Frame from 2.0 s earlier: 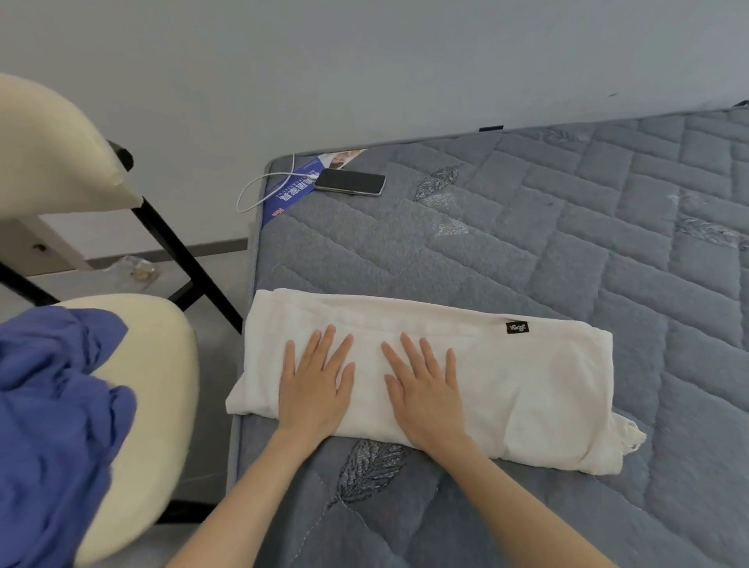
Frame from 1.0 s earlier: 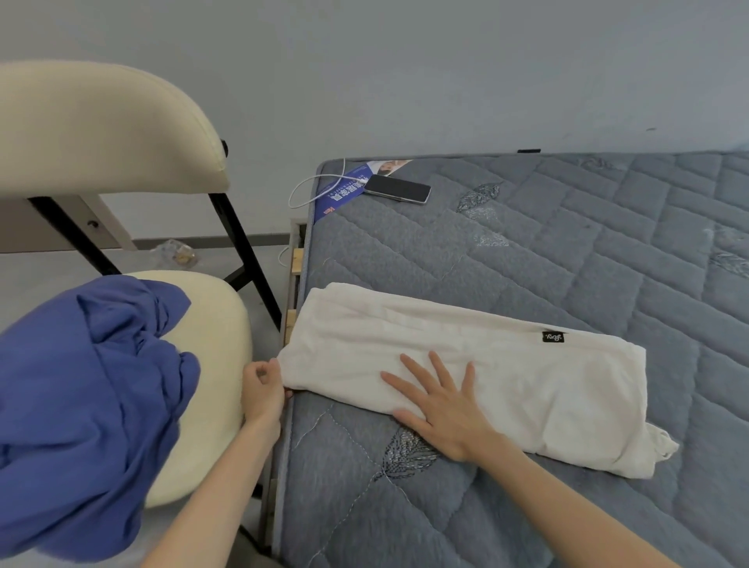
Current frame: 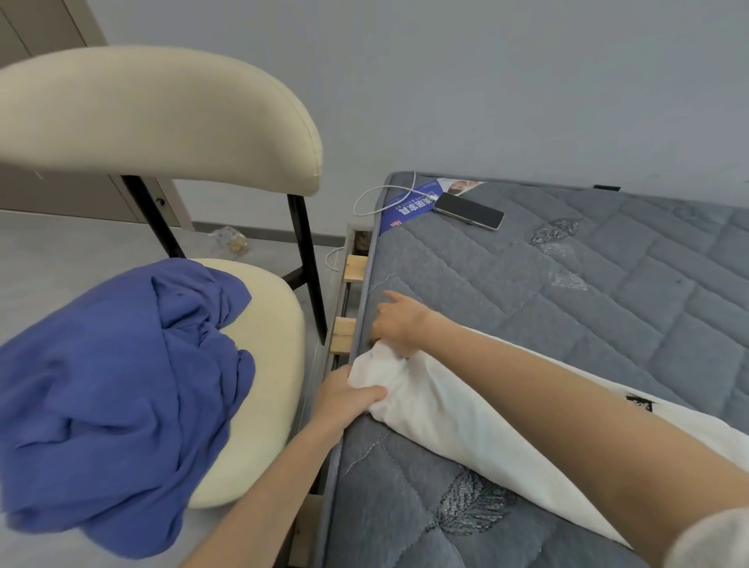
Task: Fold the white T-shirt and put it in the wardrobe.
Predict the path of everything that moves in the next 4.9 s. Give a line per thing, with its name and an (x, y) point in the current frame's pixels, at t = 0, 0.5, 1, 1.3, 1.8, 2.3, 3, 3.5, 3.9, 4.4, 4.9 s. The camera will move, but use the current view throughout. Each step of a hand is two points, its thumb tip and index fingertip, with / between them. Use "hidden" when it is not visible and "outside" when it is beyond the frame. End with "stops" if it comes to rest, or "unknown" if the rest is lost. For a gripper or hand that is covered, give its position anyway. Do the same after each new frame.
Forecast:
white T-shirt: (515, 427) (607, 453) (613, 455) (612, 456) (621, 460) (621, 464) (615, 458) (543, 453) (580, 465) (607, 465) (610, 467)
left hand: (388, 390)/(376, 375) (534, 405)/(524, 373) (557, 486)/(581, 429) (508, 449)/(544, 401) (530, 454)/(537, 409) (526, 434)/(506, 389) (508, 407)/(502, 402) (460, 399)/(471, 383) (566, 391)/(543, 341) (643, 477)/(638, 441) (578, 542)/(629, 480)
right hand: (394, 344)/(370, 334) (556, 347)/(537, 341) (642, 419)/(634, 408) (571, 406)/(597, 420) (604, 425)/(623, 381) (558, 414)/(554, 371) (559, 416)/(580, 383) (486, 409)/(489, 374) (643, 476)/(634, 455) (680, 524)/(687, 544) (659, 525)/(648, 523)

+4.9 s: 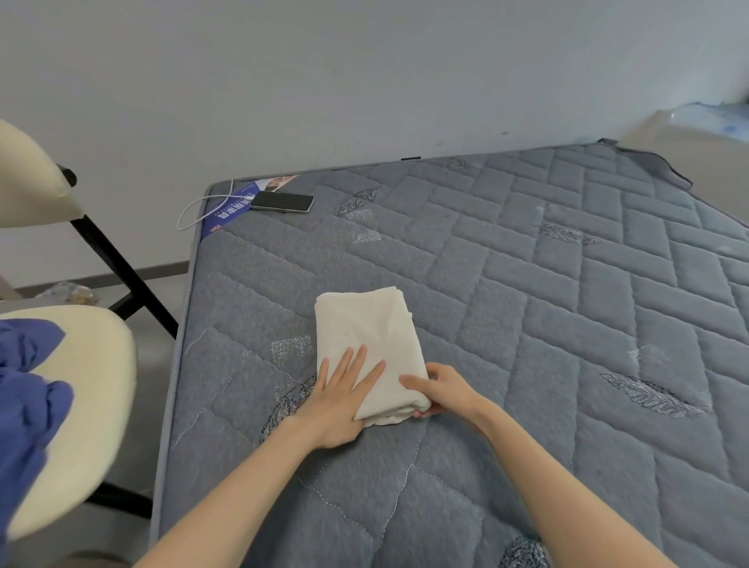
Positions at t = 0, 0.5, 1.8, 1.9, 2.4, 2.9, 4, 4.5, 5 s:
white T-shirt: (370, 354) (375, 358) (369, 360) (370, 360) (371, 360) (301, 331) hidden hidden hidden
left hand: (360, 415)/(381, 357) (375, 371)/(365, 335) (347, 350)/(335, 325) (349, 347)/(326, 324) (354, 340)/(329, 314) (271, 304)/(247, 276) unknown
right hand: (398, 377)/(406, 382) (402, 409)/(421, 384) (393, 344)/(415, 319) (389, 341)/(415, 320) (388, 335)/(409, 315) (322, 296)/(337, 267) unknown

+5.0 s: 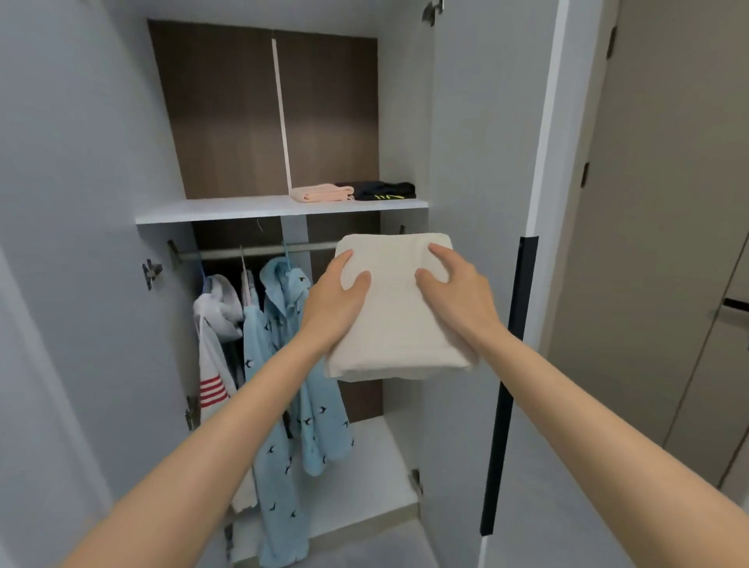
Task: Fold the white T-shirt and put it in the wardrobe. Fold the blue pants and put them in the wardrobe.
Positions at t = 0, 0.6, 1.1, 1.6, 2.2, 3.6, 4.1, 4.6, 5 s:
white T-shirt: (396, 307) (354, 187) (284, 173) (259, 188) (261, 187) (265, 178) stops
left hand: (364, 267)/(350, 243) (327, 161)/(313, 148) (262, 151)/(252, 141) (243, 175)/(239, 170) (252, 182)/(249, 196) (259, 168)/(262, 162) (307, 175)/(309, 164) (349, 189)/(353, 177) (453, 257)/(463, 244)
right hand: (422, 266)/(430, 239) (367, 159)/(370, 144) (294, 150)/(296, 140) (266, 175)/(272, 165) (272, 180)/(273, 192) (296, 165)/(289, 162) (342, 179)/(335, 174) (391, 197)/(380, 189) (514, 270)/(500, 260)

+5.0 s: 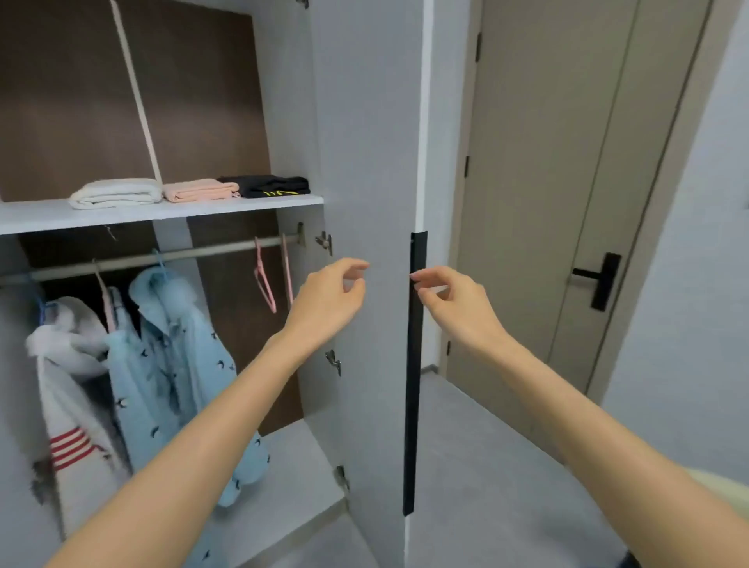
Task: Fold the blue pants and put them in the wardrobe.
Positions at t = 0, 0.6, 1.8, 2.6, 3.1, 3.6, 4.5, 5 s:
left hand: (360, 277)/(370, 260) (667, 466)/(674, 450) outside outside outside outside outside outside
right hand: (424, 286)/(409, 276) outside outside outside outside outside outside outside

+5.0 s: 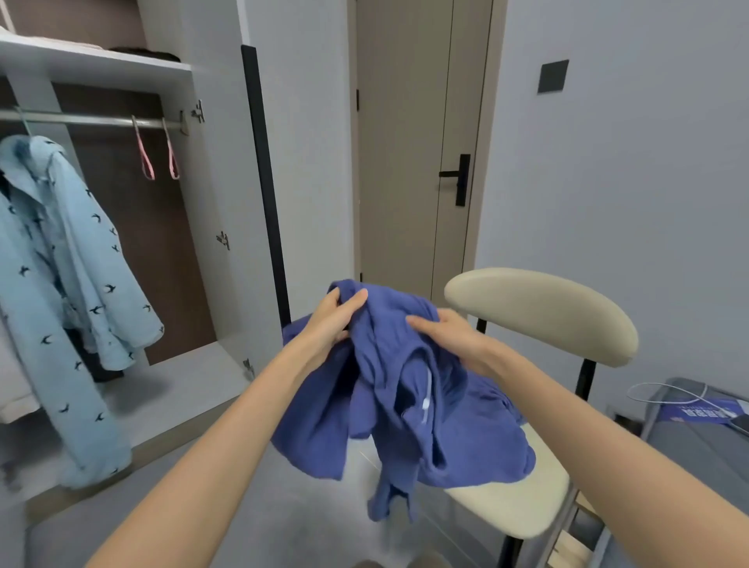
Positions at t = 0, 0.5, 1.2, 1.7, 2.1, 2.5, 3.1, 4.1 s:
blue pants: (374, 381) (409, 390) (346, 406) (321, 421) (327, 421) (306, 411) (296, 418) (308, 431)
left hand: (370, 289)/(373, 294) (377, 354)/(392, 304) (319, 255)/(339, 257) (310, 249)/(330, 239) (205, 258)/(229, 252) (188, 295)/(225, 291) (231, 333)/(241, 306) (286, 313)/(290, 310)
right hand: (405, 319)/(399, 321) (385, 276)/(387, 286) (352, 320)/(357, 327) (334, 364)/(350, 347) (379, 322)/(366, 322) (384, 284)/(373, 273) (379, 278)/(373, 268) (302, 302)/(308, 294)

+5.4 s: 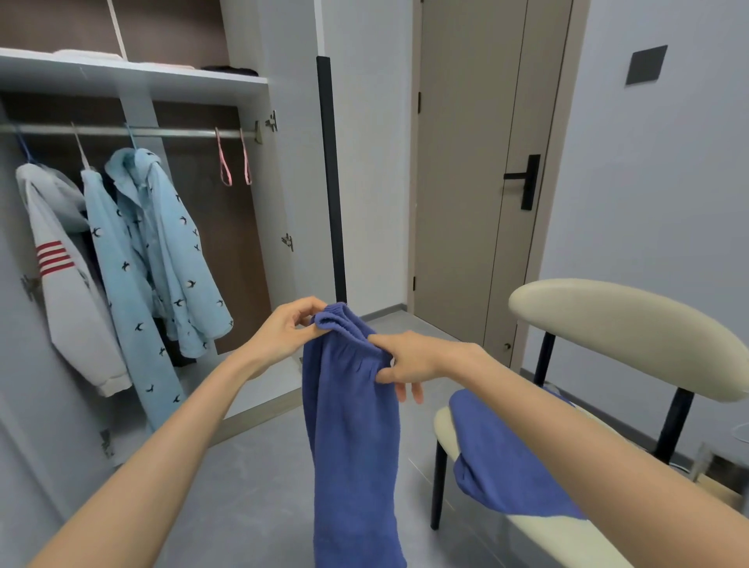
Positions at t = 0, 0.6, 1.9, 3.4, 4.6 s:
blue pants: (353, 439) (363, 442) (339, 366) (724, 490) (600, 453)
left hand: (333, 321)/(343, 316) (322, 329)/(323, 328) (315, 257)/(307, 266) outside (550, 395)/(548, 400)
right hand: (381, 374)/(375, 365) (401, 333)/(394, 328) (373, 277)/(365, 268) outside (590, 369)/(574, 364)

